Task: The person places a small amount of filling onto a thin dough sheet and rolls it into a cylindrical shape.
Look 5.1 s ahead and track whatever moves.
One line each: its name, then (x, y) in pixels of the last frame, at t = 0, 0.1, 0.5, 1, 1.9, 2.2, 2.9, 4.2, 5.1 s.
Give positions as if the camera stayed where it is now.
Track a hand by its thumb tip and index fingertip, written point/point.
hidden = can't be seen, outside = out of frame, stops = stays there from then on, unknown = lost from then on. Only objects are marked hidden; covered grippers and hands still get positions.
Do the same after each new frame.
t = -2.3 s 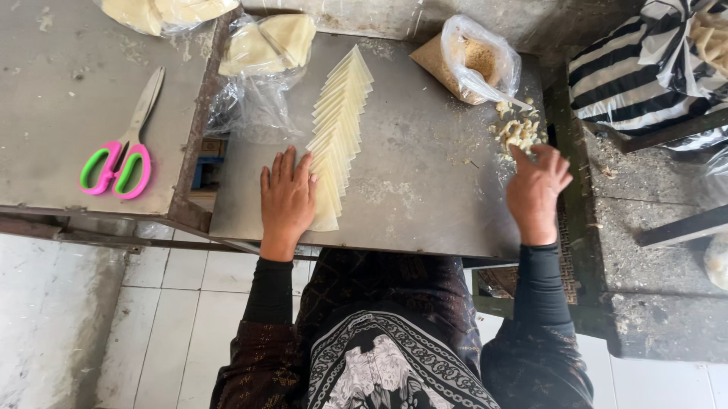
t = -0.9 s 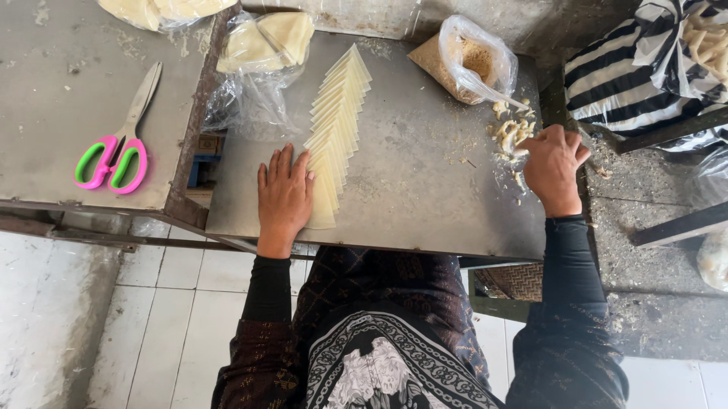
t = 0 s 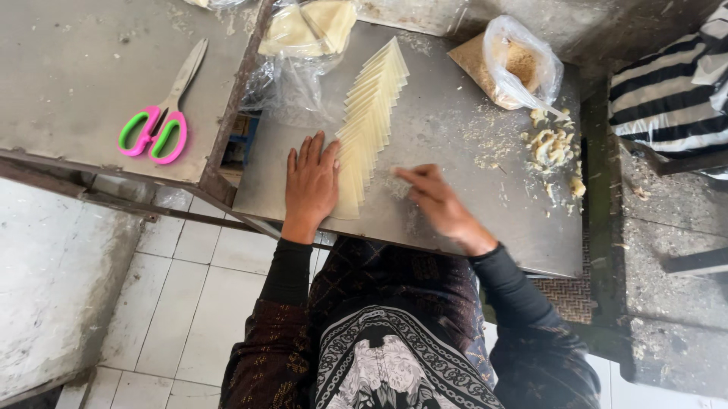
left hand: (336, 163)/(336, 143) (337, 164)/(337, 144) (337, 163)/(337, 142) (338, 163)/(338, 143) (340, 162)/(341, 143) (339, 163)/(340, 144) (346, 137)/(354, 121) stops
right hand: (415, 194)/(398, 173) (385, 195)/(367, 172) (374, 190)/(345, 168) (379, 175)/(357, 158) (378, 170)/(352, 154) (384, 159)/(358, 143) (386, 154)/(360, 139) (556, 177)/(543, 152) (571, 172)/(546, 165)

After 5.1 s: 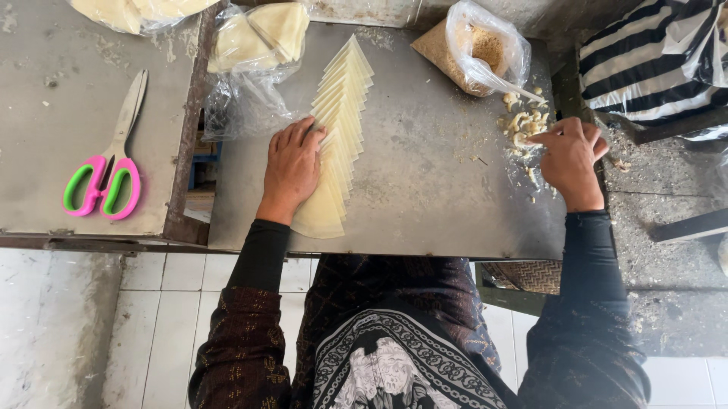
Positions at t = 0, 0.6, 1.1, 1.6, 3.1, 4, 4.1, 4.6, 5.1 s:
left hand: (316, 150)/(322, 132) (317, 149)/(322, 130) (318, 150)/(321, 133) (316, 149)/(315, 126) (315, 153)/(320, 126) (327, 130)/(322, 120) stops
right hand: (554, 151)/(528, 147) (546, 162)/(527, 149) (503, 161)/(487, 145) (352, 169)/(324, 154) (360, 139)/(331, 129) (363, 117)/(334, 108) (362, 117)/(335, 107) (365, 116)/(345, 103) (363, 122)/(336, 99)

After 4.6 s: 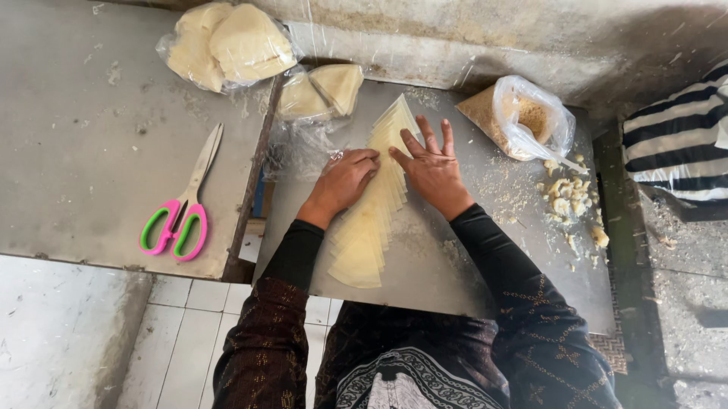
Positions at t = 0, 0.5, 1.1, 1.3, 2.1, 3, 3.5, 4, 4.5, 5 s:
right hand: (410, 163)/(392, 150) (408, 168)/(384, 146) (421, 163)/(394, 149) (410, 166)/(384, 157) (492, 187)/(463, 169) (589, 232)/(567, 205) (594, 226)/(576, 219) (437, 183)/(409, 163) (405, 169)/(389, 150) (416, 154)/(402, 137)

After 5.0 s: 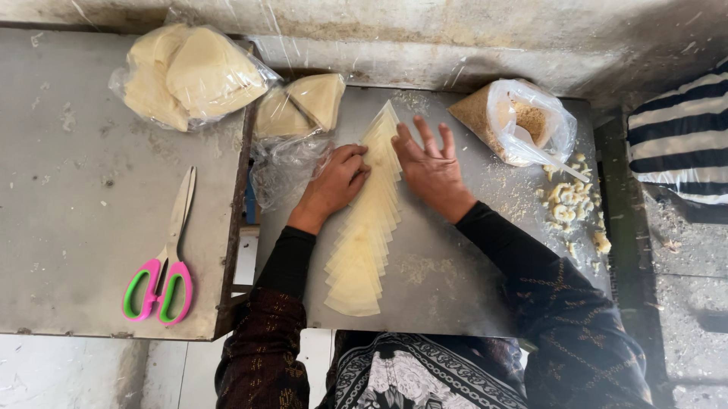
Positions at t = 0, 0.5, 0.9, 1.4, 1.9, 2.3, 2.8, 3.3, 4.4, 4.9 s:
left hand: (367, 173)/(362, 171) (367, 171)/(362, 171) (366, 171)/(363, 169) (363, 164)/(373, 153) (366, 160)/(375, 149) (368, 161)/(373, 150) (366, 158)/(373, 151) (366, 157)/(371, 152) (365, 160)/(374, 148) (365, 160)/(375, 148)
right hand: (411, 157)/(395, 139) (405, 160)/(379, 148) (405, 145)/(379, 134) (411, 125)/(380, 121) (431, 120)/(404, 98) (507, 229)/(471, 203) (598, 231)/(565, 200) (601, 216)/(567, 203) (412, 127)/(392, 112) (410, 137)/(384, 127)

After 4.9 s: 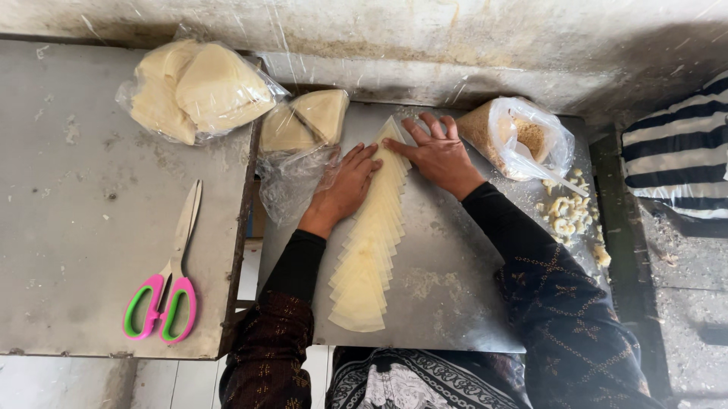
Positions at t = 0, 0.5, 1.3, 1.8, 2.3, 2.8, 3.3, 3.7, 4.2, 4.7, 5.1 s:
left hand: (369, 175)/(379, 163) (368, 175)/(379, 163) (372, 169)/(376, 162) (369, 167)/(375, 155) (368, 166)/(375, 153) (368, 166)/(375, 152) (370, 164)/(375, 147) (367, 159)/(371, 144) (344, 208)/(346, 187) (333, 296)/(325, 282) (332, 293)/(327, 279)
right hand: (414, 152)/(388, 143) (414, 128)/(391, 120) (470, 215)/(461, 192) (640, 231)/(612, 224) (633, 216)/(599, 210) (636, 219)/(597, 209) (629, 218)/(593, 208) (610, 217)/(593, 213) (590, 235)/(626, 209) (492, 274)/(470, 248) (376, 316)/(350, 291)

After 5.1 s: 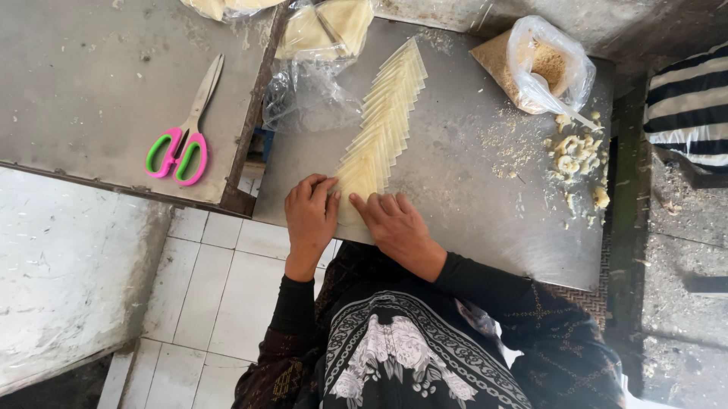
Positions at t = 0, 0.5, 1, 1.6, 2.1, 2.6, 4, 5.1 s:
small stack of triangular dough sheets: (355, 193) (355, 193) (355, 193) (355, 193) (355, 194) (360, 195) (471, 80) (457, 90)
single thin dough sheet: hidden hidden hidden (356, 213) (355, 208) (363, 208) (409, 190) (409, 190)
left hand: (337, 194)/(334, 180) (344, 191)/(334, 180) (343, 193)/(332, 183) (342, 217)/(328, 212) (345, 203)/(323, 188) (353, 182)/(339, 172) (466, 65)/(462, 56) (378, 179)/(392, 155)
right hand: (374, 221)/(353, 191) (376, 223)/(352, 196) (381, 223)/(356, 198) (392, 226)/(374, 205) (373, 226)/(365, 197) (417, 212)/(416, 192) (445, 212)/(445, 206) (444, 212)/(451, 196)

